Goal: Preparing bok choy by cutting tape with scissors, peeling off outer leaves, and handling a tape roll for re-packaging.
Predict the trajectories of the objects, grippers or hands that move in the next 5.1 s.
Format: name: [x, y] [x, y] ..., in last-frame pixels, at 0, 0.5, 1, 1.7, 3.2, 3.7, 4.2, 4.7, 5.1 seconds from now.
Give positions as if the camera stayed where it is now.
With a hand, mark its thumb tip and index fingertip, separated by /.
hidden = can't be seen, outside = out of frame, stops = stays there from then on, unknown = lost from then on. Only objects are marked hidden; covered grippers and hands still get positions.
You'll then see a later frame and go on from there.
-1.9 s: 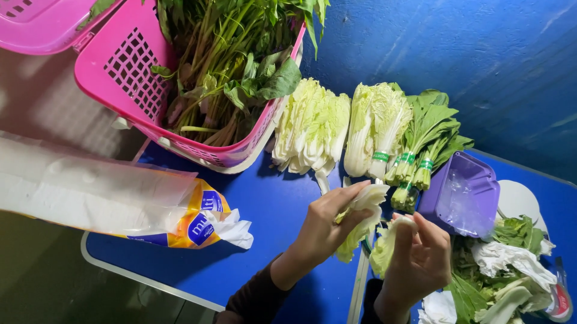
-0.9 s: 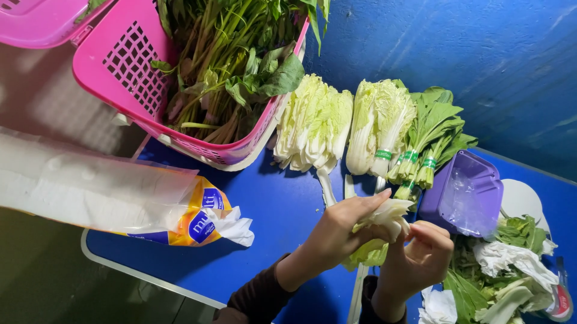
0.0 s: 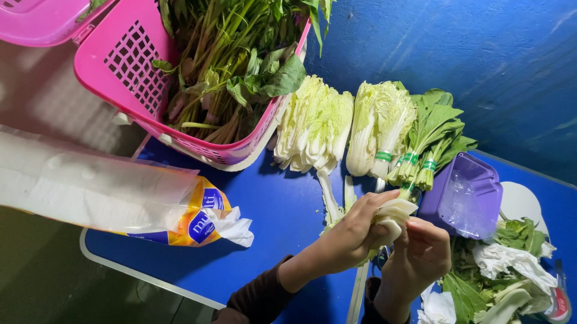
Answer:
bunch of napa cabbage leaves: [388, 222] [387, 218] [383, 229] [389, 235] [388, 233] [363, 212] [362, 210] [359, 208] [344, 193]
left hand: [389, 228]/[398, 193] [392, 228]/[396, 190] [381, 213]/[396, 186] [384, 222]/[398, 194] [392, 232]/[395, 189] [375, 207]/[370, 174] [377, 207]/[374, 176] [374, 204]/[371, 170] [357, 192]/[349, 161]
right hand: [399, 224]/[411, 223] [411, 223]/[414, 216] [414, 218]/[411, 216] [417, 218]/[426, 226] [411, 220]/[417, 218] [381, 310]/[386, 307] unknown

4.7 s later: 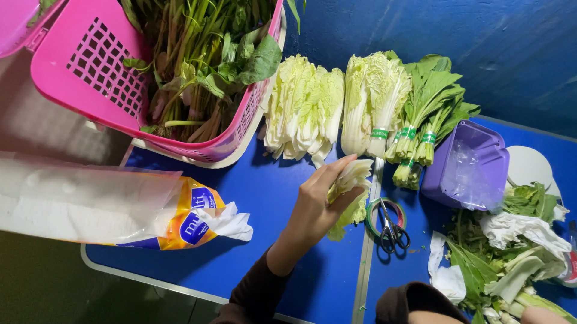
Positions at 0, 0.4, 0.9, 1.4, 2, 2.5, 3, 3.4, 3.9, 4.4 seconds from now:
bunch of napa cabbage leaves: [347, 196] [330, 182] [325, 176] [322, 173] [303, 167] [307, 172] [331, 178] [327, 176] [331, 171] [324, 167]
narrow napa cabbage leaf: hidden [349, 193] [349, 193] [349, 193] [349, 193] [340, 183] [358, 201] [361, 205] [348, 200] [337, 194]
left hand: [364, 191]/[357, 154] [344, 179]/[333, 147] [338, 172]/[324, 137] [336, 168]/[321, 135] [316, 157]/[298, 128] [320, 159]/[304, 131] [347, 179]/[346, 159] [340, 178]/[345, 161] [341, 171]/[344, 154] [331, 155]/[313, 133]
right hand: [554, 320]/[516, 321] [455, 301]/[453, 283] [400, 275]/[404, 279] [460, 231]/[466, 243] [331, 173]/[336, 171] [345, 164]/[349, 160] [356, 195]/[356, 189] [363, 187]/[361, 171] [345, 177]/[357, 162] [334, 191]/[341, 182]

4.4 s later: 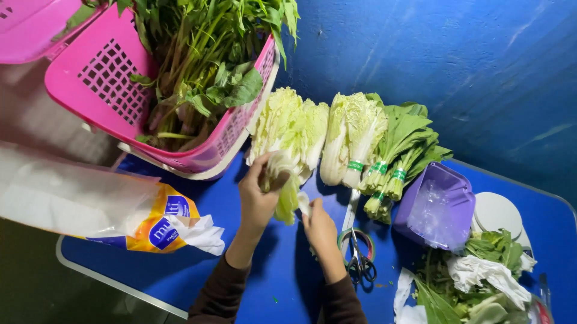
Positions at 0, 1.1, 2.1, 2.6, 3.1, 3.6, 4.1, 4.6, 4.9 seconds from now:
bunch of napa cabbage leaves: [283, 184] [286, 252] [290, 257] [286, 261] [285, 263] [282, 262] [287, 261] stops
narrow napa cabbage leaf: [307, 216] [317, 159] stops
left hand: [290, 174]/[277, 153] [300, 220]/[297, 205] [281, 211]/[302, 215] [300, 235]/[303, 216] [301, 234]/[303, 216] [303, 238]/[300, 218] stops
right hand: [304, 213]/[311, 205] [291, 248]/[296, 234] [292, 257]/[301, 242] [288, 256]/[296, 245] [287, 257]/[296, 244] [288, 257]/[305, 242] [301, 256]/[305, 242] [404, 228]/[425, 218] [425, 235]/[415, 209]

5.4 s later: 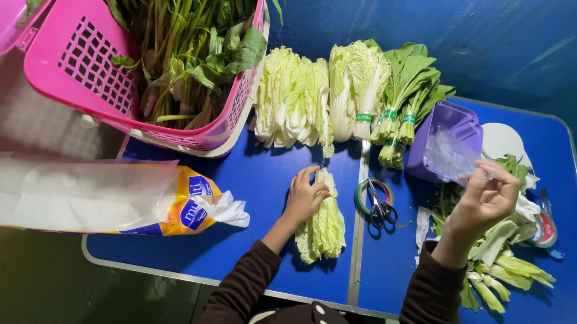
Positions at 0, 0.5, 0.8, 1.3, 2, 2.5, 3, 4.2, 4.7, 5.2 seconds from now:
clear plastic strip: [458, 164] [384, 212] [374, 203] [359, 196] [347, 195] [349, 199] [346, 203] [339, 197] [337, 213] [333, 205]
left hand: [331, 194]/[326, 194] [316, 197]/[332, 178] [327, 210]/[324, 175] [316, 193]/[314, 173] [319, 190]/[314, 178] [314, 193]/[316, 187] [312, 189]/[312, 195] [297, 178]/[300, 182] [309, 190]/[314, 193] [327, 197]/[330, 197]
right hand: [483, 172]/[482, 172] [405, 209]/[406, 207] [398, 201]/[397, 196] [396, 201]/[395, 187] [391, 203]/[390, 200] [391, 205]/[391, 202] [407, 215]/[384, 213] [386, 208]/[386, 208] [354, 216]/[361, 194] [332, 209]/[331, 209]

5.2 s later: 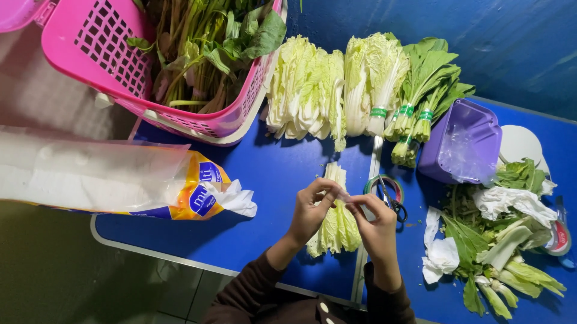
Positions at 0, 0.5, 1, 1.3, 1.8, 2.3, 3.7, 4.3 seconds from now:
bunch of napa cabbage leaves: [335, 218] [335, 218] [330, 214] [331, 215] [325, 217] [324, 215] [350, 243] [335, 239]
clear plastic strip: [346, 198] [367, 203] [357, 209] [343, 191] [360, 199] [352, 195] [370, 275] [363, 263]
left hand: [341, 189]/[343, 189] [316, 177]/[316, 172] [327, 183]/[327, 178] [335, 188]/[327, 179] [335, 188]/[324, 177] [331, 184]/[324, 168] [349, 235]/[361, 198] [351, 224]/[355, 195]
right hand: [344, 202]/[344, 202] [357, 189]/[357, 193] [345, 187]/[346, 192] [337, 193]/[341, 196] [353, 182]/[354, 187] [350, 187]/[349, 191] [370, 261]/[373, 261] [365, 254]/[363, 252]

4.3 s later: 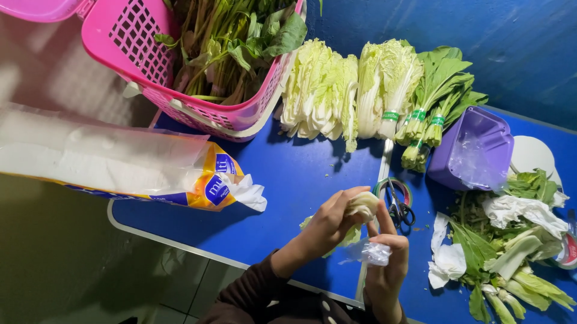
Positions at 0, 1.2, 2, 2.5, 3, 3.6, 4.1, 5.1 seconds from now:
bunch of napa cabbage leaves: [352, 216] [338, 218] [316, 214] [322, 219] [321, 218] [320, 210] [335, 219] [338, 246]
clear plastic strip: [372, 253] [365, 233] [363, 245] [361, 240] [362, 243] [358, 223] [366, 212] [367, 225]
left hand: [362, 215]/[366, 189] [354, 235]/[364, 203] [347, 208]/[357, 198] [359, 219]/[380, 223] [353, 210]/[369, 203] [335, 208]/[346, 184] [336, 214]/[351, 190] [346, 223]/[359, 221]
right hand: [375, 244]/[373, 243] [369, 234]/[365, 229] [365, 223]/[358, 226] [367, 222]/[355, 224] [363, 225]/[355, 227] [363, 232]/[355, 233] [366, 228]/[360, 228] [375, 230]/[372, 233]

